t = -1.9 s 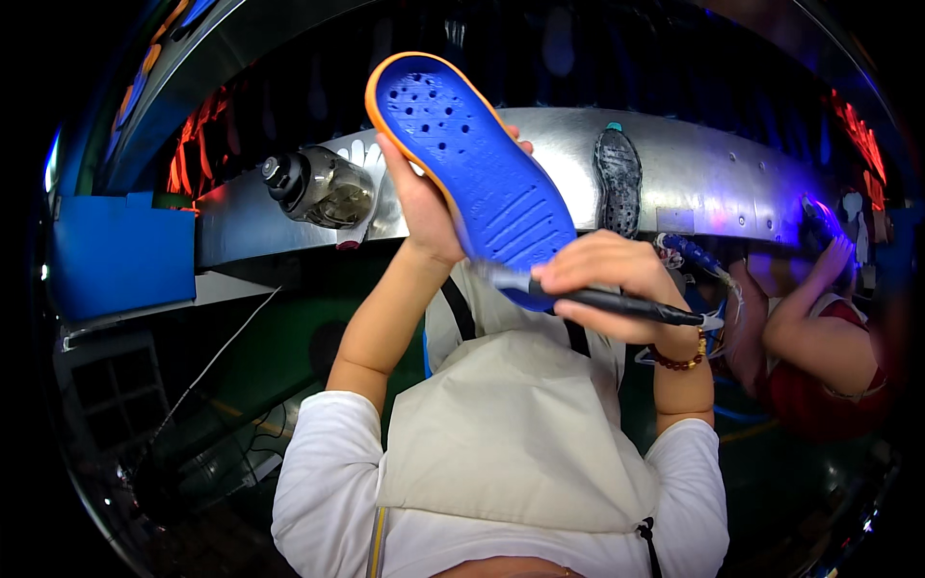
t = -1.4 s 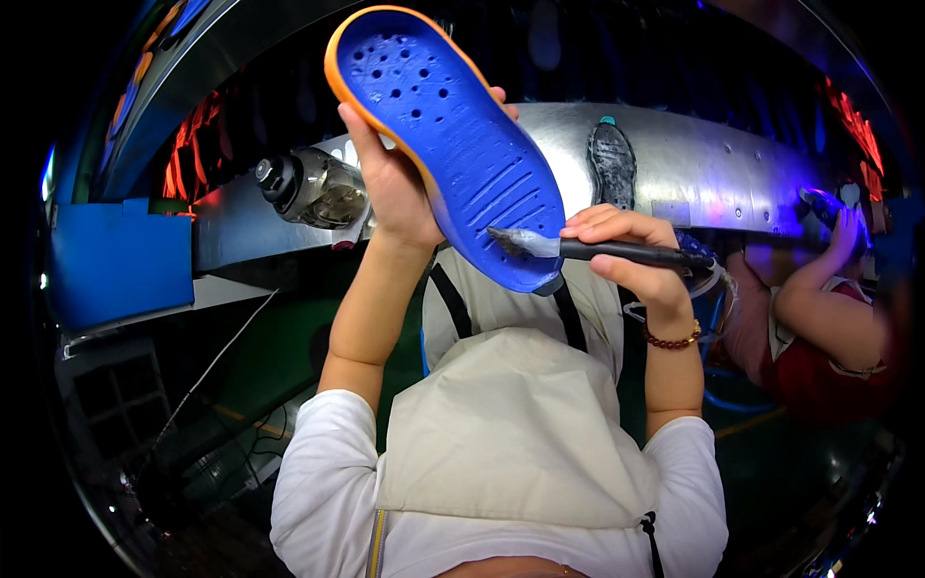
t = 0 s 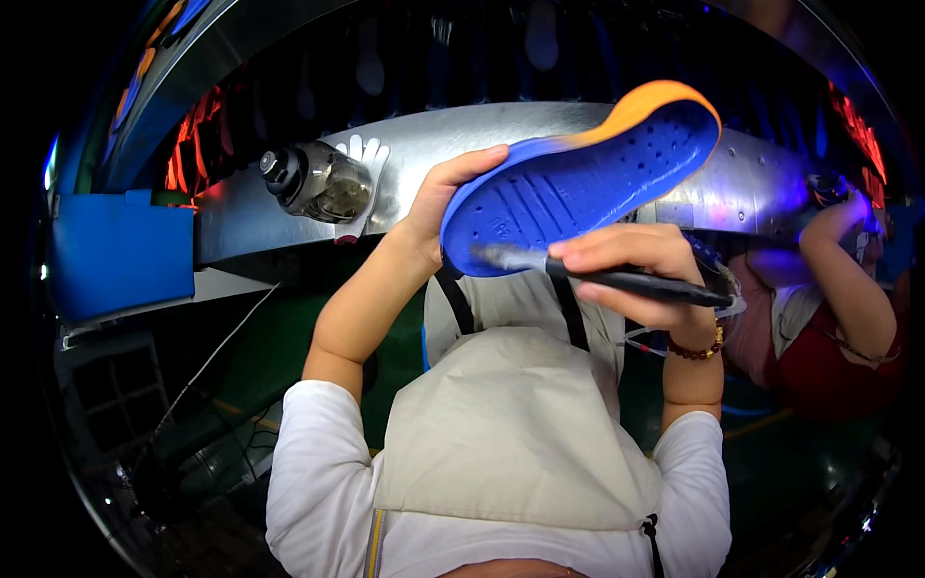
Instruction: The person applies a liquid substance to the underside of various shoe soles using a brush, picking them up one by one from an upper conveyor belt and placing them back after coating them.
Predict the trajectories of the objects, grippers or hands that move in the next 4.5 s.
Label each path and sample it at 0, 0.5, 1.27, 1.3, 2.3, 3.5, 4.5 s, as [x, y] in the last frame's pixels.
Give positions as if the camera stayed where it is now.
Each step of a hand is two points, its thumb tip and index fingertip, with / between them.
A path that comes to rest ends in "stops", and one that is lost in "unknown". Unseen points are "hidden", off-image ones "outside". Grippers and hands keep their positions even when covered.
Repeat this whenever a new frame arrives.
blue and orange shoe sole: [581, 181] [550, 238] [532, 185] [530, 187] [156, 21] hidden hidden
blue and orange shoe sole: hidden hidden hidden hidden outside [525, 197] [505, 195]
black-handled glue brush with hose: [600, 275] [620, 305] [657, 161] [664, 159] [630, 205] [621, 194] [600, 250]
left hand: [496, 140]/[553, 154] [519, 193]/[539, 221] [479, 166]/[528, 172] [478, 166]/[528, 173] unknown
right hand: [579, 300]/[569, 277] [602, 306]/[579, 295] [644, 162]/[635, 147] [652, 152]/[645, 137] [631, 200]/[616, 188] [619, 200]/[614, 175] [574, 262]/[562, 243]

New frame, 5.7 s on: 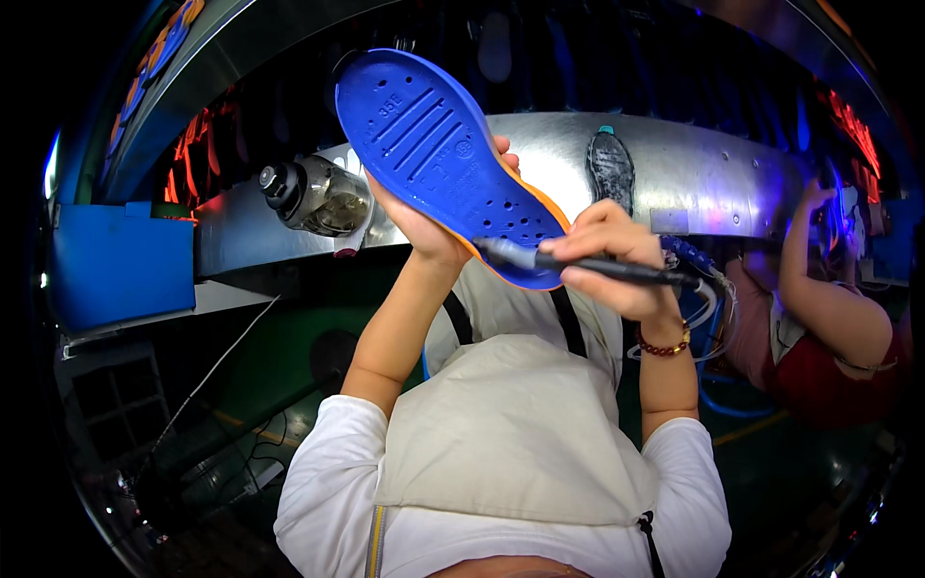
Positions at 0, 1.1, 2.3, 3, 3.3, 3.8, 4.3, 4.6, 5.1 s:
blue and orange shoe sole: [448, 171] [554, 155] [509, 216] [496, 207] [495, 216] stops
black-handled glue brush with hose: [585, 264] [598, 280] [640, 257] [569, 223] [565, 236] stops
left hand: [362, 166]/[473, 122] [474, 175]/[536, 166] [420, 171]/[463, 192] [440, 157]/[520, 161] [440, 164]/[518, 167] [453, 165]/[512, 166] [461, 159]/[521, 164] [450, 160]/[517, 168] [453, 161]/[515, 167]
right hand: [568, 276]/[558, 254] [582, 301]/[569, 276] [619, 276]/[605, 256] [544, 229]/[534, 210] [544, 235]/[536, 219] [541, 239]/[534, 219] unknown

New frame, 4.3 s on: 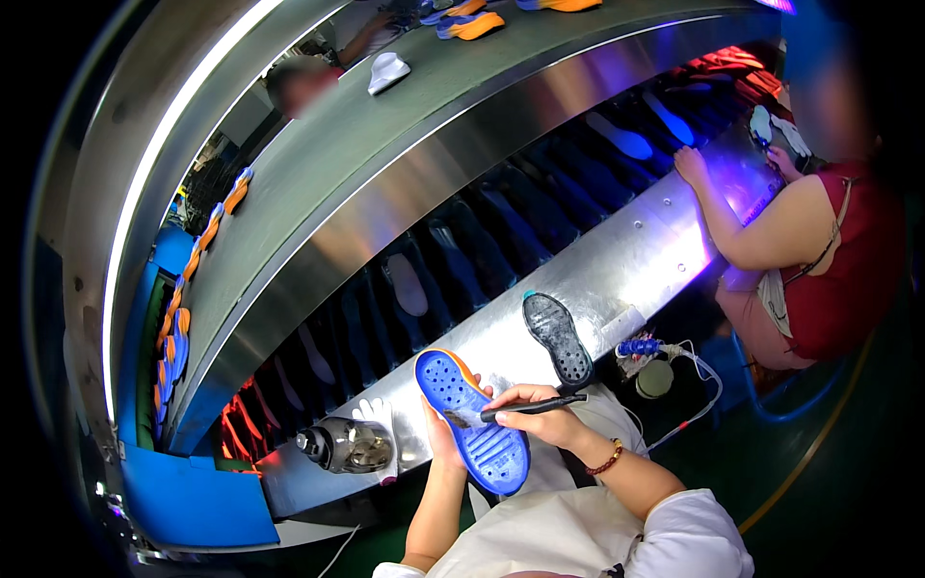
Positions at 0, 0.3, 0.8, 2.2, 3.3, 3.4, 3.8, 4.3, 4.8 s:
blue and orange shoe sole: [471, 420] [469, 421] [471, 422] [475, 421] [425, 403] [420, 400] [408, 377] [419, 342] [432, 337]
black-handled glue brush with hose: [516, 411] [518, 410] [519, 409] [519, 407] [511, 459] [515, 429] [505, 410] [489, 431] [494, 443]
left hand: [422, 392]/[465, 373] [417, 393]/[468, 375] [420, 393]/[467, 374] [423, 389]/[465, 370] [349, 398]/[403, 352] [343, 399]/[395, 351] [332, 393]/[382, 343] [370, 375]/[406, 339] [375, 360]/[415, 336]

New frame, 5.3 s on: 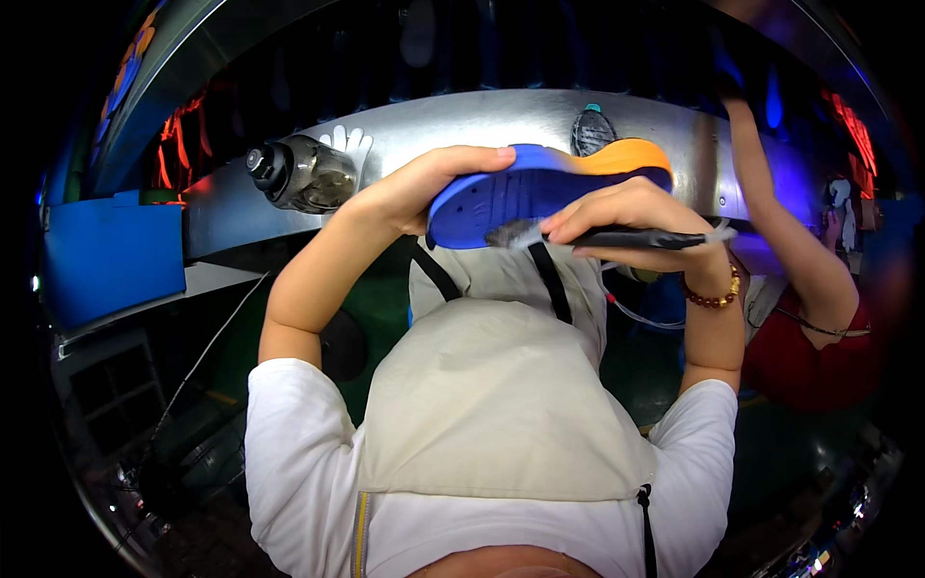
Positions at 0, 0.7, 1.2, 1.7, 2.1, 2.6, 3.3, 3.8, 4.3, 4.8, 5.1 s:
blue and orange shoe sole: [546, 191] [533, 162] [410, 63] [162, 9] stops
black-handled glue brush with hose: [600, 236] [624, 160] [641, 194] [635, 188] [630, 194] [614, 179] [599, 179] stops
left hand: [515, 148]/[537, 177] [469, 141]/[522, 148] [293, 112]/[375, 66] unknown
right hand: [584, 260]/[566, 238] [611, 165]/[597, 153] [646, 186]/[627, 171] [635, 178]/[629, 167] [633, 180]/[625, 176] [610, 160]/[603, 169] [611, 180]/[583, 164] [549, 155]/[546, 152] [519, 162]/[532, 137] stops

